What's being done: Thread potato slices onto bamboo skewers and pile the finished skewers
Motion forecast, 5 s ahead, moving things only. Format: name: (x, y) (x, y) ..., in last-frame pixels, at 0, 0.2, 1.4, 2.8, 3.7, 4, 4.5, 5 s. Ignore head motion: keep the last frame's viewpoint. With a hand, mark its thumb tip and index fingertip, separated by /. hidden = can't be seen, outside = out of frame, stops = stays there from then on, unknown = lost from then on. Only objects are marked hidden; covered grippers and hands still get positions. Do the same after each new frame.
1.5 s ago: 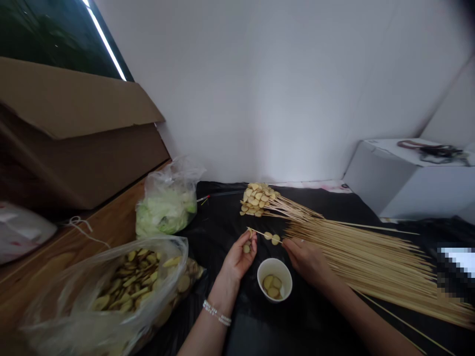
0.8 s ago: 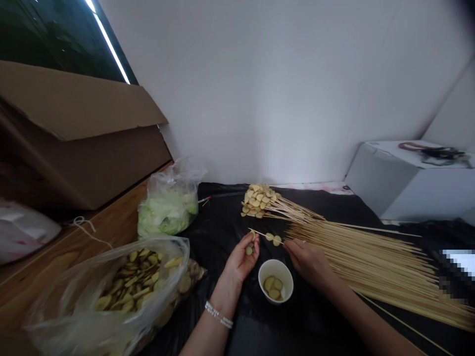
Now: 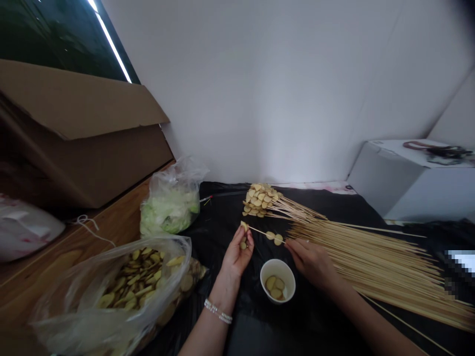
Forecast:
half-round potato slice: (244, 225) (244, 225) (248, 227) (248, 228) (250, 228) (251, 228) stops
left hand: (244, 230)/(243, 225) (243, 230)/(242, 225) (248, 231)/(246, 228) (250, 232)/(249, 230) (249, 230)/(251, 229) (251, 230)/(250, 230) (254, 232)/(253, 232) (257, 233)/(257, 233)
right hand: (289, 247)/(285, 247) (288, 248)/(285, 248) (291, 249)/(289, 255) (289, 249)/(286, 254) (287, 248)/(285, 254) stops

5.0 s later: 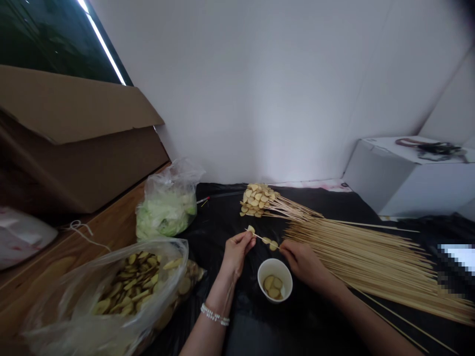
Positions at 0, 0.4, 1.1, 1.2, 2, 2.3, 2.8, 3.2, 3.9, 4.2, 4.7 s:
bamboo skewer with potato slices: (278, 247) (277, 247) (277, 246) (280, 241) (283, 239) (282, 240) (281, 241) (279, 245) stops
half-round potato slice: (251, 230) (258, 234) (258, 233) (260, 229) (264, 225) (262, 228) (261, 230) (259, 235) (258, 238) stops
round potato slice: (273, 245) (273, 244) (272, 243) (276, 238) (279, 235) (278, 237) (277, 238) (275, 242) stops
left hand: (254, 233)/(254, 234) (261, 237)/(262, 239) (258, 234)/(260, 236) (251, 230)/(256, 231) (245, 229)/(253, 227) (248, 237)/(249, 226) (244, 232)/(244, 224) stops
right hand: (282, 249)/(282, 257) (280, 251)/(280, 259) (281, 248)/(279, 255) (284, 244)/(282, 250) (287, 241)/(284, 247) (286, 243)/(283, 249) (285, 244)/(282, 250) (283, 246)/(281, 253) stops

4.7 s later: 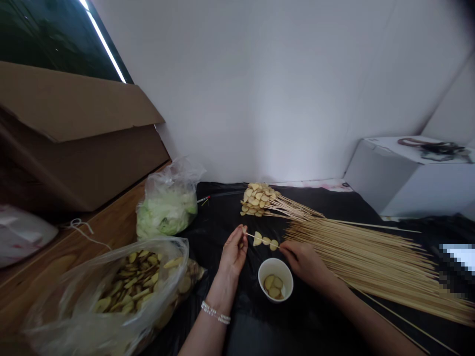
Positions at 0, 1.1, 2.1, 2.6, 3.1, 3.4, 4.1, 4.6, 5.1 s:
round potato slice: (274, 244) (274, 244) (274, 245) (273, 246) (274, 244) (273, 247) (272, 242) (267, 254) (267, 254)
left hand: (242, 231)/(241, 226) (241, 231)/(239, 226) (242, 230)/(245, 227) (244, 229)/(247, 227) (247, 228)/(247, 228) (248, 228)/(249, 228) (245, 227)/(247, 228) (247, 228)/(249, 227) (249, 229)/(251, 228)

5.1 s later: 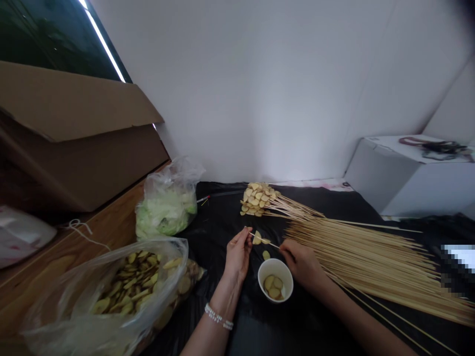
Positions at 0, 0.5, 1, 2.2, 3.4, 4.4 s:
bamboo skewer with potato slices: (277, 247) (277, 247) (275, 249) (273, 245) (271, 245) (282, 234)
half-round potato slice: (257, 237) (258, 238) (257, 239) (255, 235) (253, 235) (264, 221)
small potato piece: hidden hidden hidden (245, 231) (244, 228) (258, 213)
left hand: (249, 229)/(251, 228) (251, 230)/(252, 229) (250, 229)/(253, 230) (253, 231)/(256, 231) (270, 241)/(268, 241) (269, 253)/(270, 244)
right hand: (282, 250)/(281, 257) (281, 250)/(282, 258) (278, 251)/(279, 259) (277, 249)/(274, 256) (276, 250)/(273, 255) (287, 239)/(282, 242)

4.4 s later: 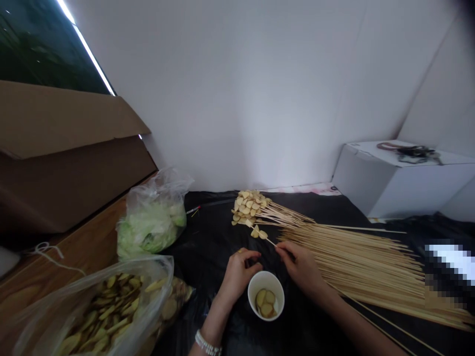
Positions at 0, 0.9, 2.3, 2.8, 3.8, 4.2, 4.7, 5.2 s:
bamboo skewer with potato slices: (274, 244) (349, 215) (276, 206) (280, 205) hidden hidden hidden hidden
white paper cup: (266, 296) (266, 296) (266, 296) (266, 296) (266, 296) (259, 298) (262, 256) (268, 244)
handful of potato slices: (265, 303) (265, 303) (265, 303) (265, 303) (265, 303) (262, 305) (250, 269) (256, 269)
left hand: (261, 266)/(263, 256) (258, 264)/(258, 263) (241, 243)/(240, 240) (240, 242)/(239, 239) (229, 240)/(236, 236) (234, 240)/(240, 238) (252, 247)/(260, 245) (255, 250)/(262, 250)
right hand: (279, 250)/(274, 253) (338, 206)/(340, 207) (274, 203)/(274, 206) (283, 207)/(282, 211) (270, 258)/(263, 254) (277, 334)/(253, 291) (276, 261)/(257, 242) (280, 248)/(266, 232)

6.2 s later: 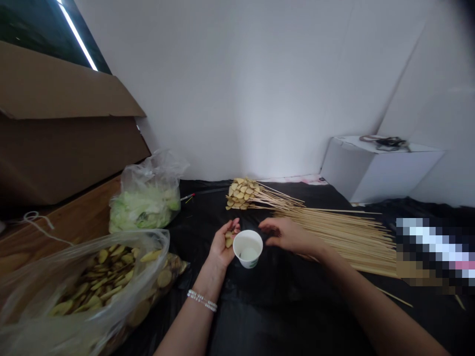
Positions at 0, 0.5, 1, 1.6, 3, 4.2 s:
white paper cup: (248, 248) (248, 248) (248, 248) (248, 248) (248, 248) (259, 275)
bare bamboo skewer: hidden hidden hidden hidden (327, 211) (310, 260)
right hand: (269, 245)/(262, 234) (297, 241)/(295, 243) (297, 232)/(293, 234) (305, 222)/(299, 225) (286, 216)/(285, 219) (262, 254)/(272, 265)

